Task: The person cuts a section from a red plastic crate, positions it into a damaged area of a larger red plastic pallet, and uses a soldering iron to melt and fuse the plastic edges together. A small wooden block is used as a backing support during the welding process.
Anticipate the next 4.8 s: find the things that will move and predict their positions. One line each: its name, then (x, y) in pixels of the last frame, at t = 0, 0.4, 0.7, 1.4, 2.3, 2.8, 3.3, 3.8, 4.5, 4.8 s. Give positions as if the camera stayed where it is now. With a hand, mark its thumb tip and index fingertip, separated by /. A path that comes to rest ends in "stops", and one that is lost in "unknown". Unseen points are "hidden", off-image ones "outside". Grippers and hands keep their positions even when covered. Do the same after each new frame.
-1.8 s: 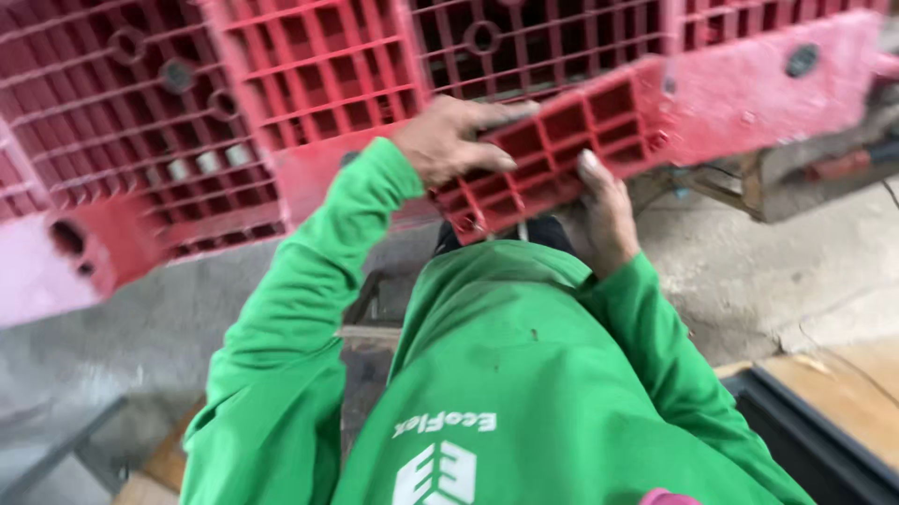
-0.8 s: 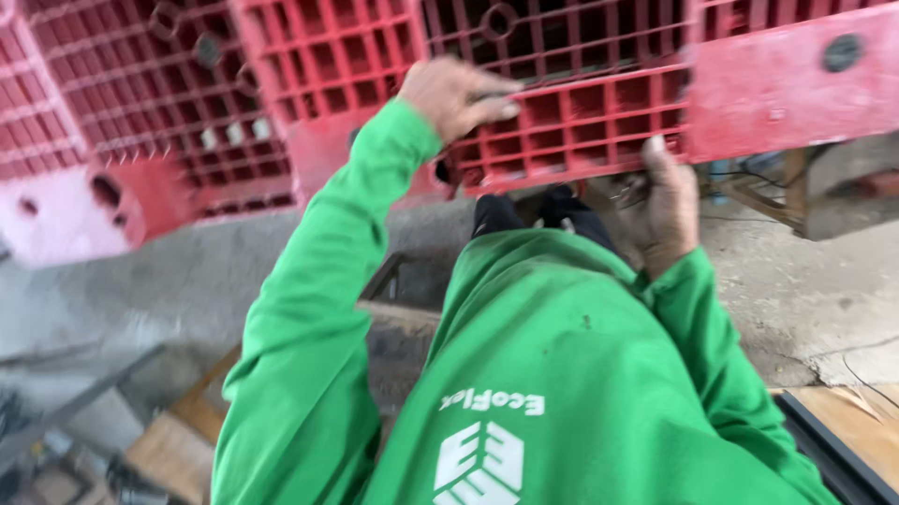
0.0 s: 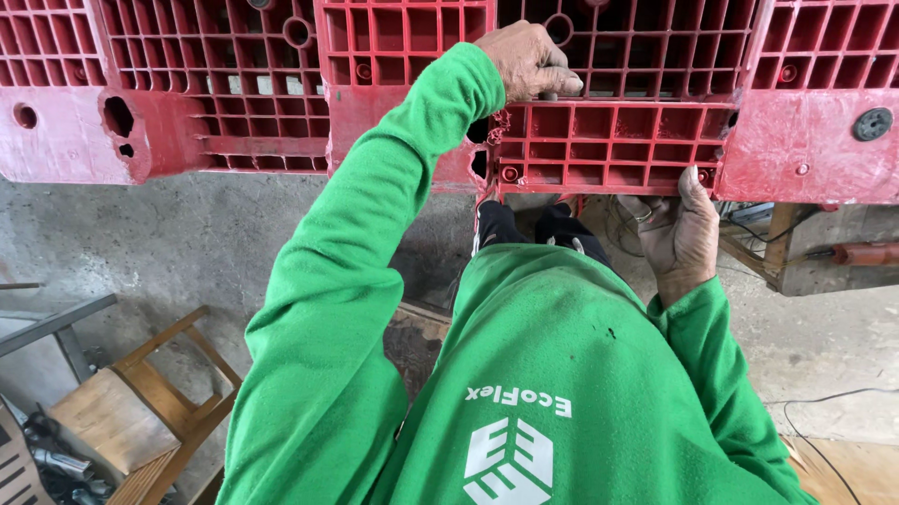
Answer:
red plastic grid piece: (611, 146) (612, 140) (611, 142) (622, 145) (631, 150) (628, 165) (625, 162) (614, 160) (629, 160) (787, 109)
left hand: (578, 88)/(565, 86) (575, 82)/(560, 83) (566, 115)/(564, 92) (648, 123)/(632, 90) (763, 105)/(728, 100) (749, 112)/(728, 105) (749, 113)/(726, 108) (713, 139)/(681, 121) (747, 149)/(718, 115) outside
right hand: (695, 169)/(677, 153) (695, 165)/(670, 150) (695, 166)/(671, 151) (701, 168)/(678, 151) (704, 180)/(675, 171) (705, 195)/(682, 177) (702, 194)/(670, 181) (711, 193)/(686, 177) (711, 202)/(684, 187) (846, 175)/(882, 163)

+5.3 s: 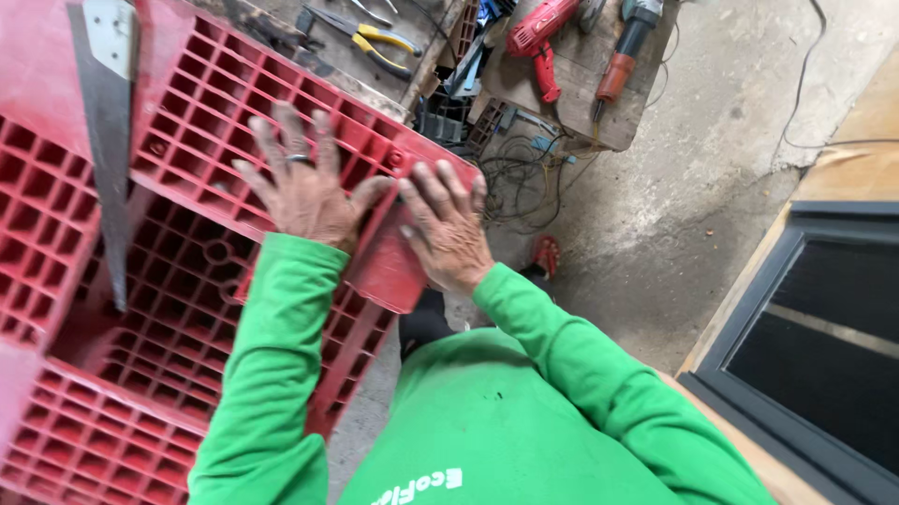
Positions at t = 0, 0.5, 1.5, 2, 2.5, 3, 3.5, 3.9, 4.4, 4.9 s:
left hand: (387, 185)/(320, 118) (617, 271)/(603, 259) (566, 356)/(552, 363) outside outside outside outside outside outside outside
right hand: (405, 230)/(401, 180) (577, 279)/(554, 258) (539, 339)/(509, 341) outside outside outside outside outside outside outside

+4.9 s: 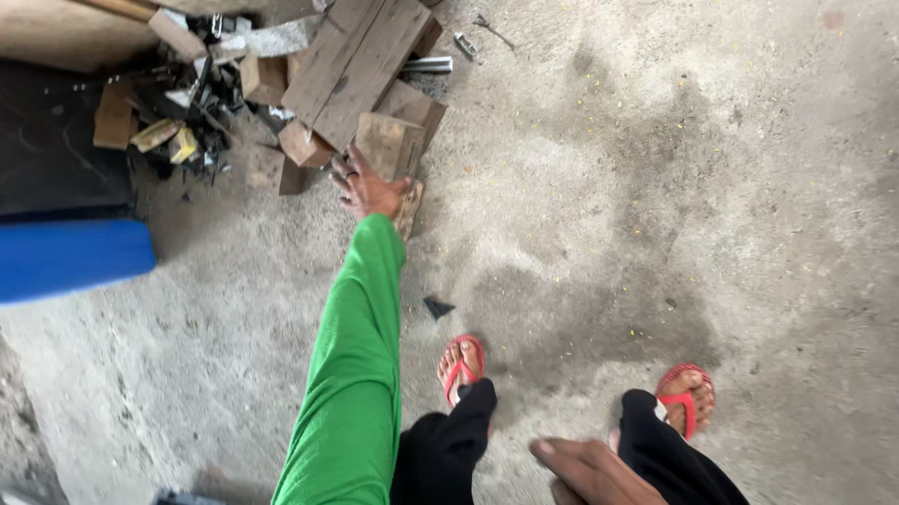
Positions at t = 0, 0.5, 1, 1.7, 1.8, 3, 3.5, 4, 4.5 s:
wooden block stamped Abbott: (388, 149) (530, 303) hidden hidden hidden hidden hidden hidden hidden
left hand: (413, 182)/(348, 145) (533, 337)/(519, 289) unknown
right hand: (555, 468)/(539, 439) (640, 431)/(681, 386) unknown

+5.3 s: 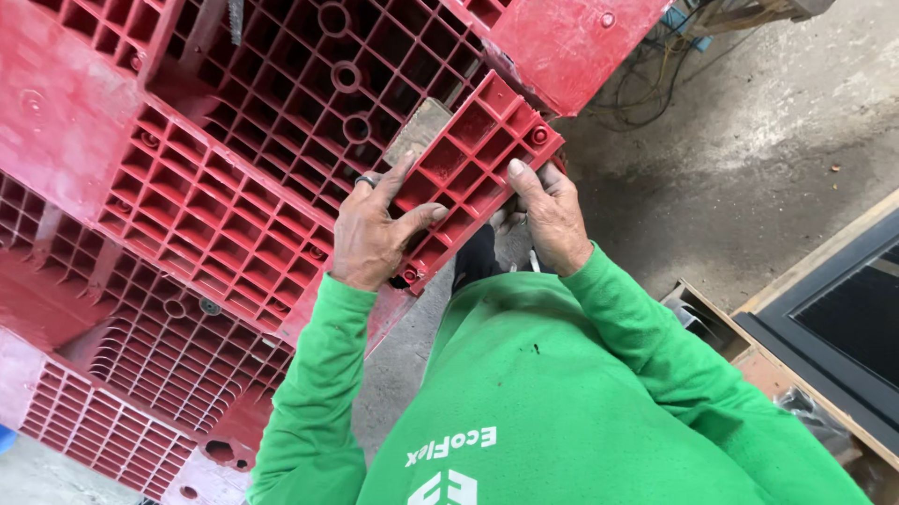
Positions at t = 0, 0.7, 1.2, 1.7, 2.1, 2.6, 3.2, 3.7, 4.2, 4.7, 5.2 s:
red plastic grid piece: (464, 175) (465, 166) (455, 174) (455, 173) (452, 178) (456, 177) (457, 174) (461, 173) (474, 164) stops
left hand: (446, 213)/(411, 152) (465, 189)/(420, 124) (546, 188)/(473, 101) (539, 177)/(487, 101) (542, 174)/(486, 104) (544, 177)/(486, 104) (539, 173)/(486, 105) (547, 172)/(489, 102) (537, 168)/(484, 102) stops
right hand: (523, 162)/(509, 164) (564, 122)/(547, 136) (572, 125)/(554, 129) (573, 128)/(554, 132) (573, 124)/(555, 129) (588, 140)/(557, 131) (574, 119)/(557, 125) (582, 130)/(572, 133) (531, 138)/(514, 112) (530, 145)/(511, 112) (538, 141)/(515, 109)

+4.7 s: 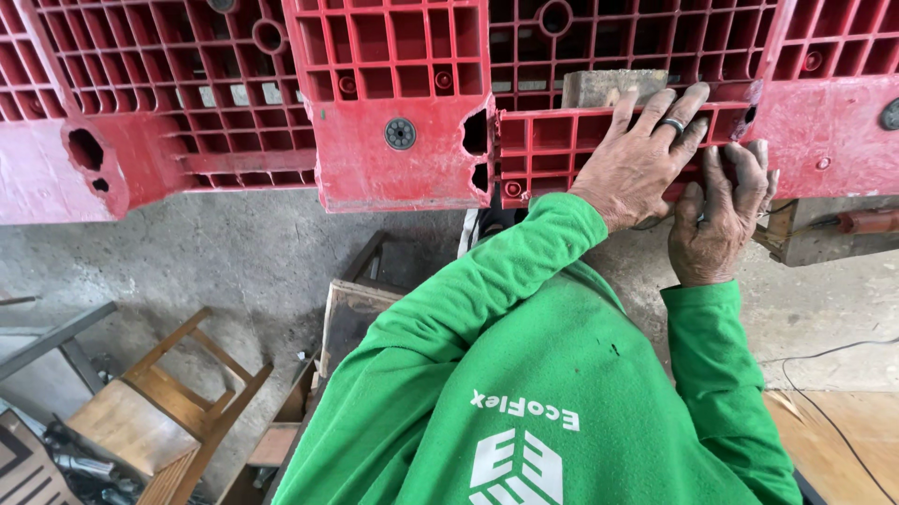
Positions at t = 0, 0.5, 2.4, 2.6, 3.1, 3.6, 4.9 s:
green-handled soldering iron: hidden hidden hidden outside (745, 257) (739, 262) (738, 266)
left hand: (664, 199)/(701, 115) (667, 205)/(703, 114) (678, 212)/(738, 93) (679, 213)/(744, 89) (678, 211)/(739, 89) (668, 213)/(735, 96) (666, 214)/(737, 95)

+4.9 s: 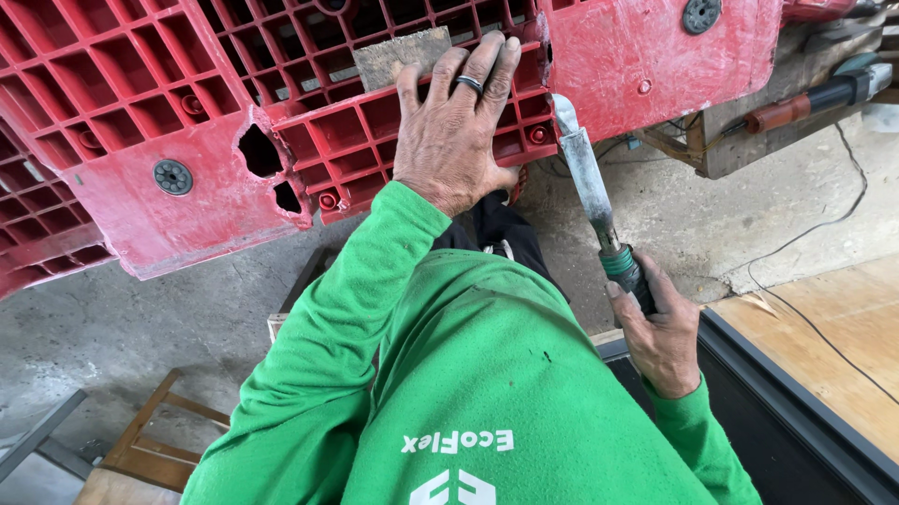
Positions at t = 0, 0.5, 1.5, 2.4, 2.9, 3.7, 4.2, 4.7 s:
right hand: (612, 289)/(632, 251) (608, 285)/(627, 246) (602, 286)/(622, 249) (605, 286)/(625, 250) (620, 289)/(640, 246) (608, 282)/(634, 242) (617, 278)/(642, 232) (617, 272)/(642, 230)

